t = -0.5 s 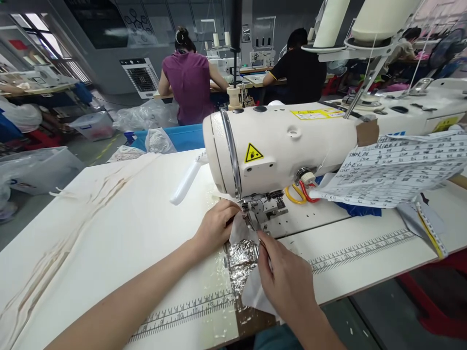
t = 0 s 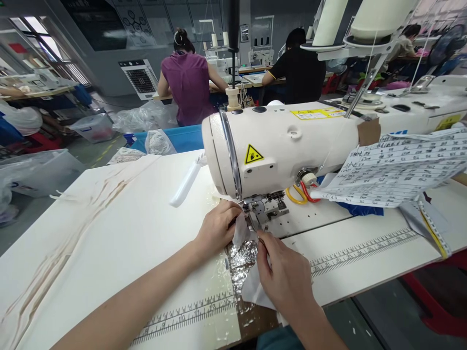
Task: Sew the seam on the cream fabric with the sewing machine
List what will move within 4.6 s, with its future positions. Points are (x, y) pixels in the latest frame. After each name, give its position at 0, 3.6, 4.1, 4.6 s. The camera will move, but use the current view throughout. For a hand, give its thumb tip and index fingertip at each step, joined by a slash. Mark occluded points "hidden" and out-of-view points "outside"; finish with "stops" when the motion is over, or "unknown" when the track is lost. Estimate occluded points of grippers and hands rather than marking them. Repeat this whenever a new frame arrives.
cream fabric piece: (250, 264) (265, 305) (262, 315) (265, 300)
wooden-handled awl: (264, 249) hidden hidden (297, 295)
left hand: (243, 216)/(243, 217) (238, 230)/(248, 225) (239, 230)/(248, 227) (238, 226)/(247, 219)

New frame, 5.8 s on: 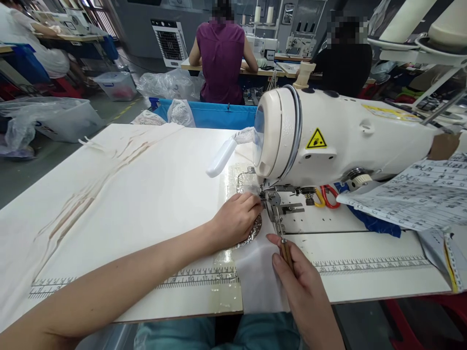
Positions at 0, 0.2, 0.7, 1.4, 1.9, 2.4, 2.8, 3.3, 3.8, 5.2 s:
cream fabric piece: (259, 264) (256, 265) (266, 255) (262, 245) (255, 236) (254, 237) (254, 238) (256, 232) (256, 233) (260, 268)
wooden-handled awl: (285, 251) (282, 247) (286, 248) (290, 249) (279, 237) (279, 237) (277, 234) (276, 232) (276, 232) (286, 285)
left hand: (253, 214)/(262, 208) (256, 213)/(260, 207) (265, 214)/(259, 215) (252, 202)/(259, 205) (258, 201)/(259, 206) (257, 201)/(259, 206) (257, 202)/(259, 205) (257, 199)/(258, 203) (259, 199)/(258, 205) (252, 210)/(266, 216)

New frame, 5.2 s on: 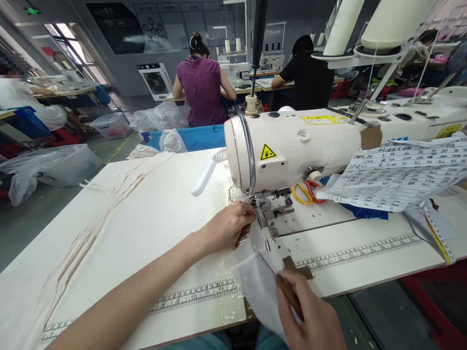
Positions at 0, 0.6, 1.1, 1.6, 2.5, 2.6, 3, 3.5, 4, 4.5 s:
cream fabric piece: (257, 274) (263, 281) (263, 276) (266, 269) (252, 253) (250, 251) (258, 253) (239, 207) (236, 202) (235, 199)
wooden-handled awl: (283, 286) (290, 293) (286, 283) (282, 274) (270, 255) (269, 260) (282, 265) (306, 260) stops
left hand: (244, 220)/(258, 222) (249, 232)/(258, 219) (254, 235)/(258, 215) (256, 243)/(260, 221) (244, 223)/(252, 211) (243, 222)/(251, 212) (257, 237)/(259, 221) (261, 243)/(259, 224) stops
right hand: (281, 285)/(275, 274) (294, 305)/(283, 283) (290, 291)/(281, 272) (287, 281)/(277, 263) (272, 259)/(264, 250) (271, 262)/(263, 253) (280, 269)/(273, 256) (294, 259)/(291, 253) (292, 260)/(290, 252) (295, 264)/(296, 247)

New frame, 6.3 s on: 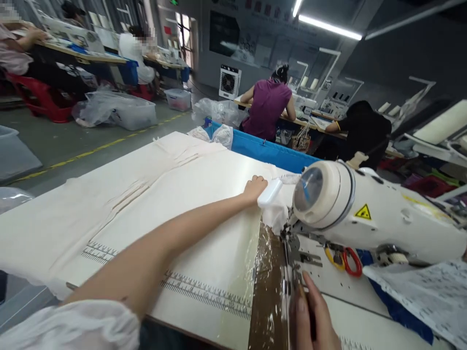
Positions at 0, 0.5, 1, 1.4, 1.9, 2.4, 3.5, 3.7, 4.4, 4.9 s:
cream fabric piece: (274, 209) (271, 207) (217, 213) (195, 241) (206, 224) (192, 256) (191, 252) (192, 249) (197, 234) (198, 238)
wooden-handled awl: (301, 290) (288, 303) (266, 325) (220, 211) (250, 206) (204, 236) (217, 226) (218, 226) (234, 219) (234, 219)
left hand: (267, 190)/(265, 186) (269, 169)/(268, 175) (183, 198)/(208, 195) (160, 264)/(192, 239) (178, 259)/(184, 262) (177, 273)/(191, 253) (173, 271)/(184, 264) (173, 269)/(183, 263) (175, 258)/(179, 261) (174, 266)/(185, 261)

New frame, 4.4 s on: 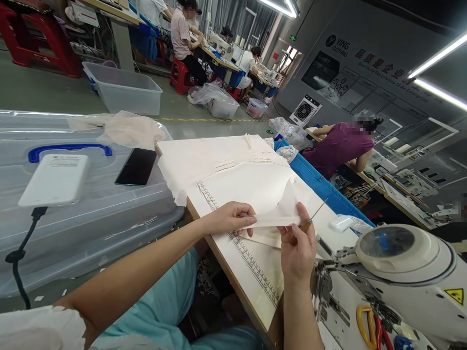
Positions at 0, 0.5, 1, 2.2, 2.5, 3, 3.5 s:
cream fabric piece: (276, 216) (275, 219) (272, 221) (271, 230) (272, 230) (275, 228) (277, 227)
wooden-handled awl: (307, 223) (307, 222) (300, 222) (297, 222) (294, 222) (304, 225) (303, 223)
left hand: (262, 221)/(253, 226) (266, 226)/(256, 228) (262, 227)/(254, 233) (258, 241)/(249, 242) (259, 243)/(249, 243) (261, 233)/(247, 246) (264, 247)/(255, 257)
right hand: (294, 221)/(299, 205) (294, 221)/(298, 205) (289, 221)/(291, 204) (291, 220)/(287, 207) (290, 222)/(287, 206) (300, 228)/(300, 211) (300, 223)/(303, 209)

